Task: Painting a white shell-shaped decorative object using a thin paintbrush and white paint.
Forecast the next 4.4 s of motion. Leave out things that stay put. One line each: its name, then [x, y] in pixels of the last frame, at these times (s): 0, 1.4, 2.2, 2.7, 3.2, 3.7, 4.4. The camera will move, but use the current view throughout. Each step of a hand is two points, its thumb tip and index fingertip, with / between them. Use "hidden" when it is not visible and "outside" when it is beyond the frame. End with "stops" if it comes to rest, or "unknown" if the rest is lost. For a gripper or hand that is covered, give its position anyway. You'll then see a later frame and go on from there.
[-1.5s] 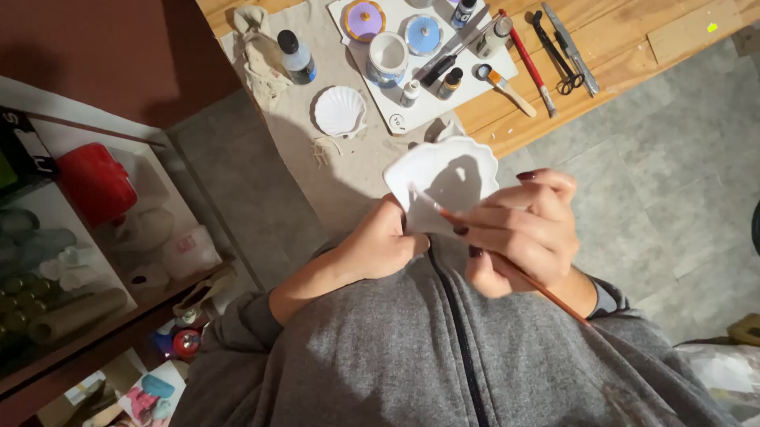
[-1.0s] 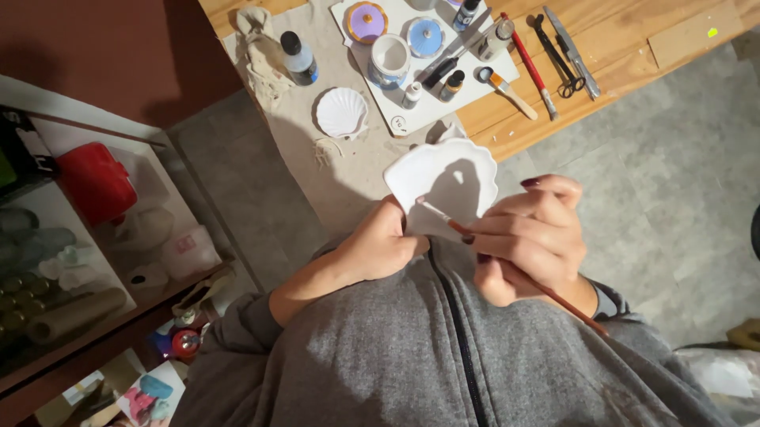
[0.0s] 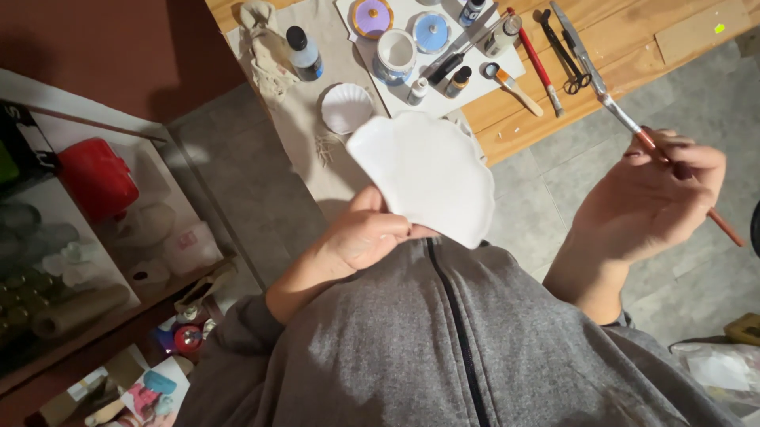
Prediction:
large white fan-shaped shell dish: [424, 174] [414, 130] [417, 124] [402, 127] [390, 121] [431, 138] [623, 282]
thin orange-handled paintbrush: [665, 160] [466, 69] [468, 71] [485, 61] [436, 129] [492, 192] [710, 265]
left hand: [409, 222]/[431, 180] [403, 150]/[416, 102] [405, 146]/[421, 98] [404, 158]/[411, 136] [395, 165]/[401, 135] [419, 177]/[439, 150] [586, 286]/[622, 289]
right hand: [713, 185]/[674, 164] [454, 73]/[451, 73] [455, 75]/[452, 75] [494, 62]/[486, 60] [427, 120]/[423, 106] [487, 178]/[486, 163] [636, 328]/[653, 335]

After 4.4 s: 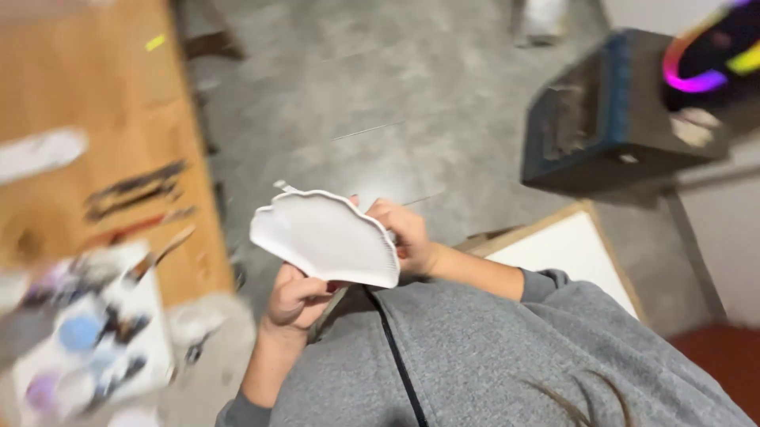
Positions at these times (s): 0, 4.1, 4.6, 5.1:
large white fan-shaped shell dish: [325, 237] [280, 231] [243, 417] outside
thin orange-handled paintbrush: [287, 190] hidden [176, 311] outside
left hand: [323, 289]/[338, 228] [296, 266]/[283, 226] [291, 420]/[241, 407] outside
right hand: [359, 249]/[368, 230] [313, 213]/[302, 219] [186, 308]/[143, 323] outside

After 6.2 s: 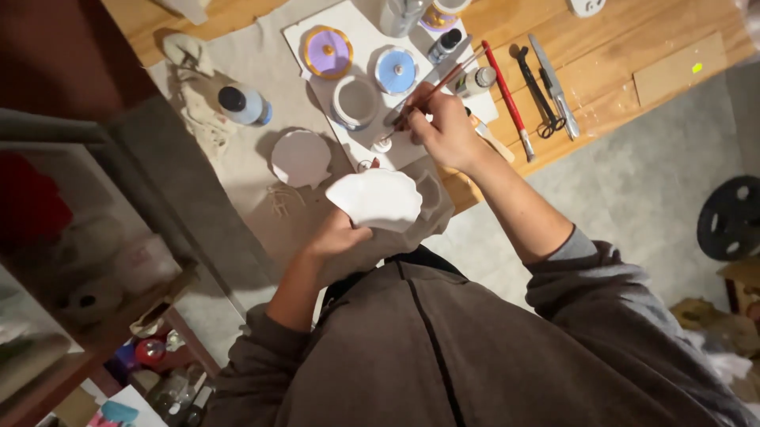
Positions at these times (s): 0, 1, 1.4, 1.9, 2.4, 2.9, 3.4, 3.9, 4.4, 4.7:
large white fan-shaped shell dish: [375, 198] [382, 183] [381, 183] [382, 186] [386, 191] [387, 191] [388, 192] [381, 192] [386, 242] [387, 258]
thin orange-handled paintbrush: [432, 93] [432, 90] [416, 97] [413, 101] [431, 156] [420, 149] [430, 146] [534, 167] [457, 381] [454, 399]
left hand: [367, 229]/[373, 178] [371, 212]/[384, 166] [369, 211]/[385, 163] [371, 214]/[388, 164] [376, 217]/[388, 177] [378, 217]/[389, 177] [376, 219]/[385, 178] [377, 238]/[385, 204] [371, 304]/[387, 260] [368, 318]/[393, 282]
right hand: [415, 109]/[410, 109] [416, 102]/[414, 103] [401, 111]/[399, 111] [401, 114]/[400, 112] [418, 151]/[421, 148] [408, 146]/[408, 140] [420, 144]/[420, 137] [528, 162]/[522, 154] [444, 354]/[444, 348] [439, 375]/[444, 364]

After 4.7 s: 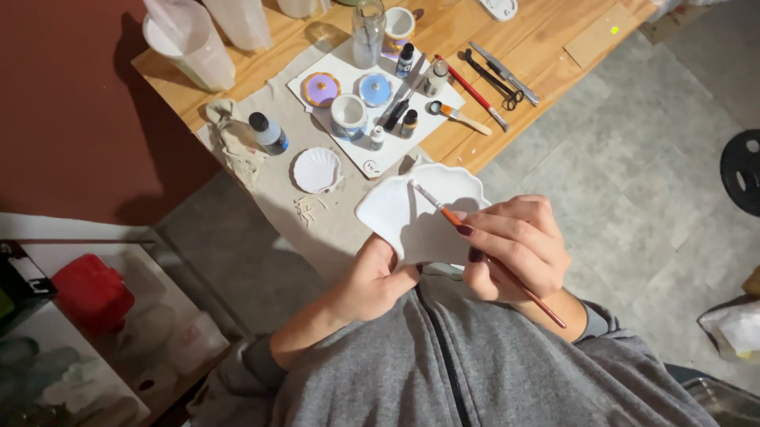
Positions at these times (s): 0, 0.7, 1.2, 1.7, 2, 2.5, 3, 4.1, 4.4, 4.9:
thin orange-handled paintbrush: [489, 254] [490, 261] [486, 262] [485, 267] [483, 270] [484, 273] [493, 269] [500, 272] [501, 270] [508, 271]
left hand: [422, 264]/[432, 230] [418, 267]/[435, 240] [420, 269]/[440, 242] [422, 271]/[438, 248] [423, 271]/[435, 247] [420, 274]/[434, 250] [417, 274]/[440, 253] [415, 280]/[436, 261] stops
right hand: [475, 245]/[472, 228] [476, 251]/[478, 232] [473, 253]/[471, 235] [473, 254]/[469, 238] [471, 259]/[468, 241] [472, 263]/[470, 244] [480, 264]/[479, 243] [485, 261]/[486, 242] [487, 259]/[487, 242] [494, 257]/[494, 241]

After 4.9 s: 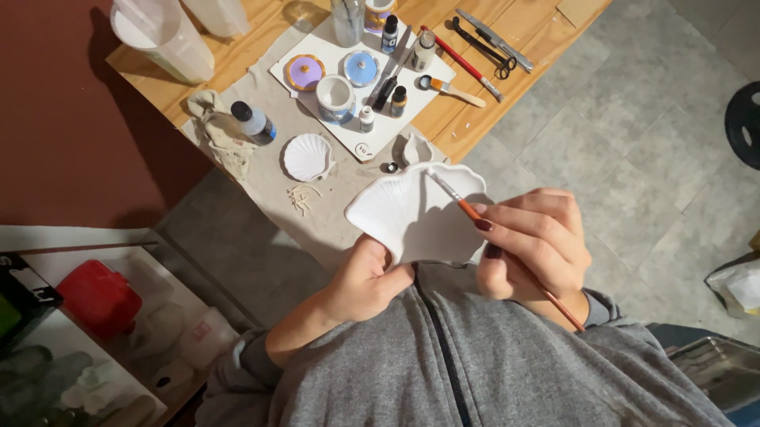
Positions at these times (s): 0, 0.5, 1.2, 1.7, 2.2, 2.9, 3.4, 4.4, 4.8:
thin orange-handled paintbrush: [506, 251] [506, 250] [521, 257] [508, 247] [507, 247] [511, 250] [511, 259] [507, 274] [504, 277]
left hand: [413, 267]/[437, 242] [412, 268]/[437, 243] [410, 263]/[431, 240] [411, 261]/[432, 231] [412, 259]/[431, 223] [413, 260]/[432, 224] [412, 262]/[430, 226] stops
right hand: [490, 238]/[488, 222] [493, 239]/[490, 221] [504, 242]/[502, 225] [491, 233]/[488, 213] [493, 236]/[488, 213] [493, 236]/[486, 217] [492, 242]/[485, 226] [481, 256]/[474, 237] [481, 261]/[471, 240]

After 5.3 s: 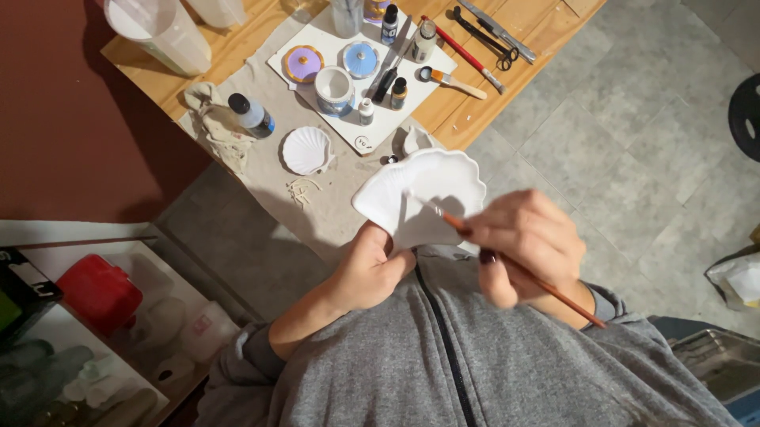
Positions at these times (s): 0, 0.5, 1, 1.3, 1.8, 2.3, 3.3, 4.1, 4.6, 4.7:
large white fan-shaped shell dish: [420, 198] [419, 197] [399, 181] [400, 181] [401, 183] [402, 185] [404, 185] [407, 188] [413, 192] [413, 190]
thin orange-handled paintbrush: [506, 259] [513, 264] [494, 220] [472, 230] [489, 263] [492, 264] [478, 239] stops
left hand: [410, 255]/[428, 220] [409, 254]/[428, 220] [419, 240]/[419, 198] [416, 239]/[414, 200] [413, 240]/[417, 198] [413, 241]/[418, 197] [414, 244]/[424, 209] [414, 246]/[417, 211] [416, 249]/[418, 225] [417, 250]/[418, 225]
right hand: [484, 247]/[476, 228] [488, 248]/[478, 225] [484, 208]/[478, 199] [461, 211]/[449, 197] [464, 238]/[456, 225] [470, 235]/[464, 226] [466, 220]/[458, 204] [464, 228]/[454, 208] stops

